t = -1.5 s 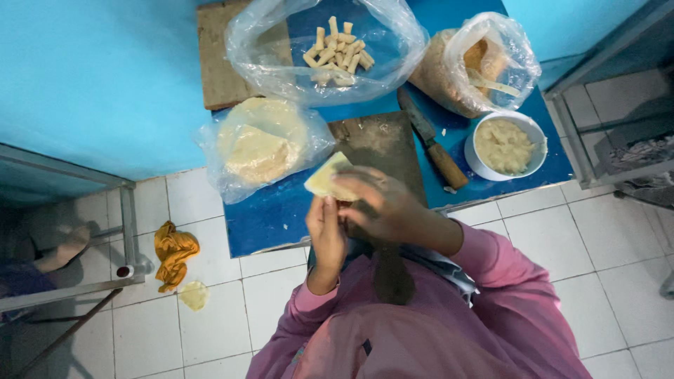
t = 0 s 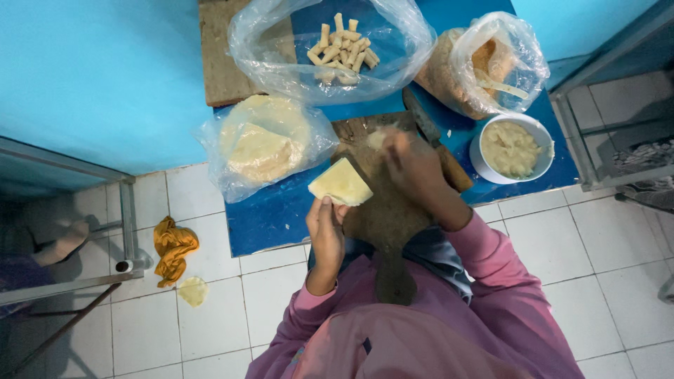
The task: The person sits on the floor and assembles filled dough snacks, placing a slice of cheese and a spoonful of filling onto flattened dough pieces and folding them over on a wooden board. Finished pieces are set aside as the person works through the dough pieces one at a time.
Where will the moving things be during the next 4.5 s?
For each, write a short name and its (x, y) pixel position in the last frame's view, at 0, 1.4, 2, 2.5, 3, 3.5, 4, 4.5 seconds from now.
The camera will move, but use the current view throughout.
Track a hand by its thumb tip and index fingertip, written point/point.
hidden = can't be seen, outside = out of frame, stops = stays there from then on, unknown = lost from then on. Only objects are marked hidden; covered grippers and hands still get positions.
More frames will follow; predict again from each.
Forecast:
stack of yellow dough wrappers: (340, 184) (358, 191) (363, 192) (360, 193) (338, 194) (346, 196) (353, 200) (353, 201)
thin triangular dough wrapper: hidden hidden hidden (371, 197) (393, 182) (424, 137) (407, 151) (384, 149)
left hand: (325, 199)/(337, 186) (361, 209)/(367, 196) (362, 208)/(368, 197) (358, 205)/(361, 196) (323, 202)/(334, 196) (331, 204)/(339, 192) (338, 209)/(347, 195) (338, 210)/(348, 197)
right hand: (387, 150)/(391, 135) (369, 204)/(377, 173) (374, 197)/(378, 168) (374, 203)/(383, 172) (415, 172)/(428, 147) (429, 130)/(439, 105) (403, 164)/(405, 133) (391, 172)/(387, 148)

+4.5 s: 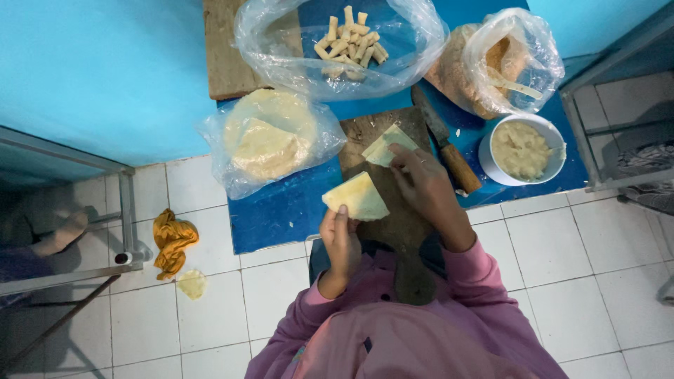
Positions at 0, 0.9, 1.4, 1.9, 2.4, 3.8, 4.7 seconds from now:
thin triangular dough wrapper: hidden hidden hidden (390, 186) (388, 151) hidden hidden
left hand: (341, 207)/(351, 194) (351, 213)/(368, 194) (366, 212)/(371, 198) (362, 211)/(364, 196) (343, 207)/(347, 198) (343, 207)/(346, 194) (355, 209)/(362, 193)
right hand: (395, 170)/(393, 146) (370, 218)/(374, 196) (386, 207)/(395, 167) (404, 182)/(410, 158) (410, 160)/(412, 142) (402, 149)/(394, 123) (362, 206)/(365, 194)

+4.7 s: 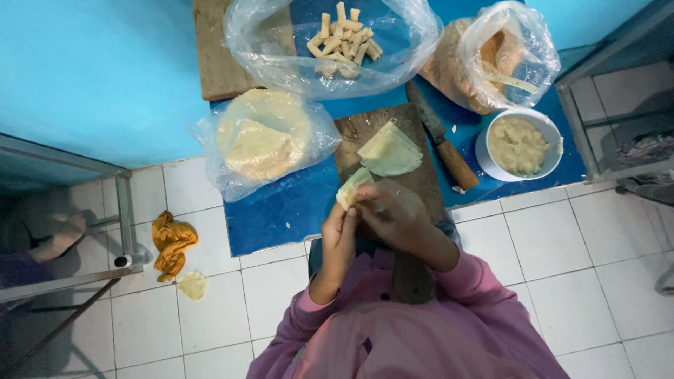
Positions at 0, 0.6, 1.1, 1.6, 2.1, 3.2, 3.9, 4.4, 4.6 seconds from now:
stack of yellow dough wrappers: (354, 189) (355, 190) (358, 198) (350, 198) (337, 196) (356, 193) stops
thin triangular dough wrapper: hidden hidden (376, 193) (420, 170) (389, 153) stops
left hand: (353, 207)/(360, 191) (352, 209)/(361, 192) (345, 212)/(359, 199) (327, 210)/(342, 195) (315, 210)/(327, 192) (352, 214)/(361, 198) (351, 212)/(357, 195) (345, 211)/(354, 197) (350, 210)/(356, 201)
right hand: (360, 204)/(362, 193) (360, 209)/(372, 185) (388, 195)/(403, 170) (447, 167)/(461, 148) (396, 175)/(404, 173) (367, 208)/(375, 190) (364, 206)/(374, 184) (362, 211)/(372, 194) (373, 205)/(387, 183)

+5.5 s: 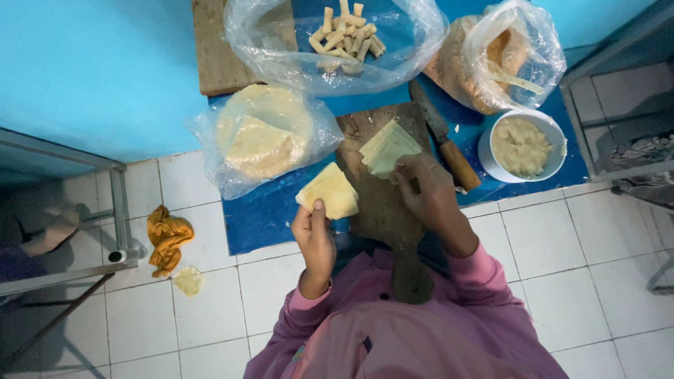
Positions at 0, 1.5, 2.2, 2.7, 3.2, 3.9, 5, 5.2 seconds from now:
stack of yellow dough wrappers: (329, 193) (350, 194) (360, 191) (362, 195) (344, 198) (333, 196) (362, 191) (362, 190)
thin triangular dough wrapper: hidden hidden hidden hidden (411, 180) (393, 170) (399, 171) (399, 171)
left hand: (318, 204)/(328, 207) (328, 202)/(345, 201) (362, 213)/(367, 193) (363, 213)/(370, 198) (331, 205)/(340, 199) (321, 205)/(330, 197) (344, 213)/(360, 191) (346, 212)/(364, 188)
right hand: (398, 173)/(402, 166) (393, 196)/(404, 182) (377, 214)/(382, 188) (381, 209)/(386, 181) (433, 172)/(441, 150) (403, 188)/(413, 181) (365, 225)/(372, 203) (371, 217)/(376, 200)

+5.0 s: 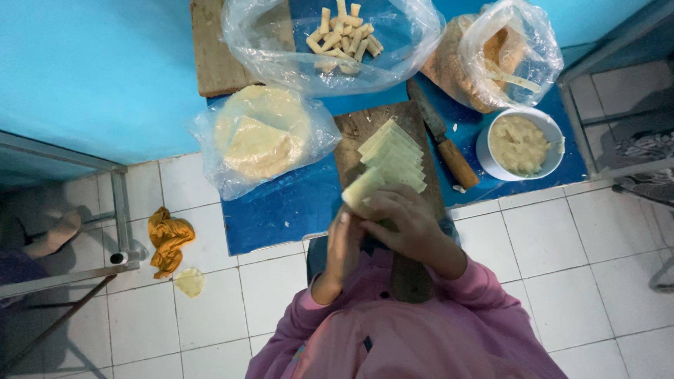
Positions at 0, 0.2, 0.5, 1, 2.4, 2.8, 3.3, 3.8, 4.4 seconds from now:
stack of yellow dough wrappers: (361, 191) (361, 189) (358, 197) (337, 190) (369, 196) (371, 197) (371, 198) (370, 208) (336, 200)
thin triangular dough wrapper: hidden hidden (388, 188) (392, 179) (396, 173) (396, 173) (396, 173) hidden hidden
left hand: (343, 212)/(360, 191) (345, 212)/(364, 188) (355, 208)/(362, 192) (327, 204)/(333, 187) (375, 221)/(374, 200) (370, 219)/(373, 193) (366, 219)/(370, 192) (362, 211)/(368, 203) (323, 208)/(331, 196)
right hand: (365, 224)/(371, 203) (371, 217)/(375, 199) (398, 195)/(409, 173) (404, 200)/(412, 189) (380, 211)/(388, 183) (376, 216)/(388, 190) (374, 216)/(389, 195) (396, 199)/(413, 167) (402, 202)/(406, 193)

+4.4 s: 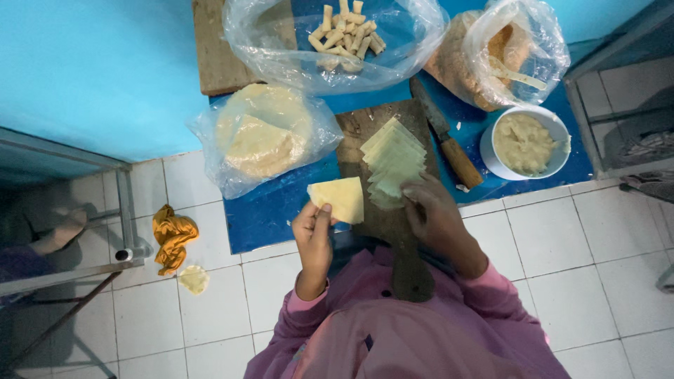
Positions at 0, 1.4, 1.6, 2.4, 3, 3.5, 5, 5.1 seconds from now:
stack of yellow dough wrappers: (338, 199) (376, 195) (376, 195) (345, 203) (335, 200) (306, 158) (255, 136) (255, 136)
thin triangular dough wrapper: hidden hidden hidden (430, 174) (394, 203) stops
left hand: (326, 207)/(333, 195) (364, 220)/(378, 202) (378, 221)/(380, 208) (331, 205)/(339, 195) (321, 204)/(329, 192) (295, 162)/(287, 152) (353, 198)/(344, 176) (356, 200)/(348, 180)
right hand: (405, 201)/(409, 192) (386, 214)/(398, 197) (389, 210)/(399, 191) (448, 179)/(463, 160) (404, 223)/(404, 218) (481, 190)/(497, 179) (499, 182)/(512, 170) (500, 179)/(517, 166)

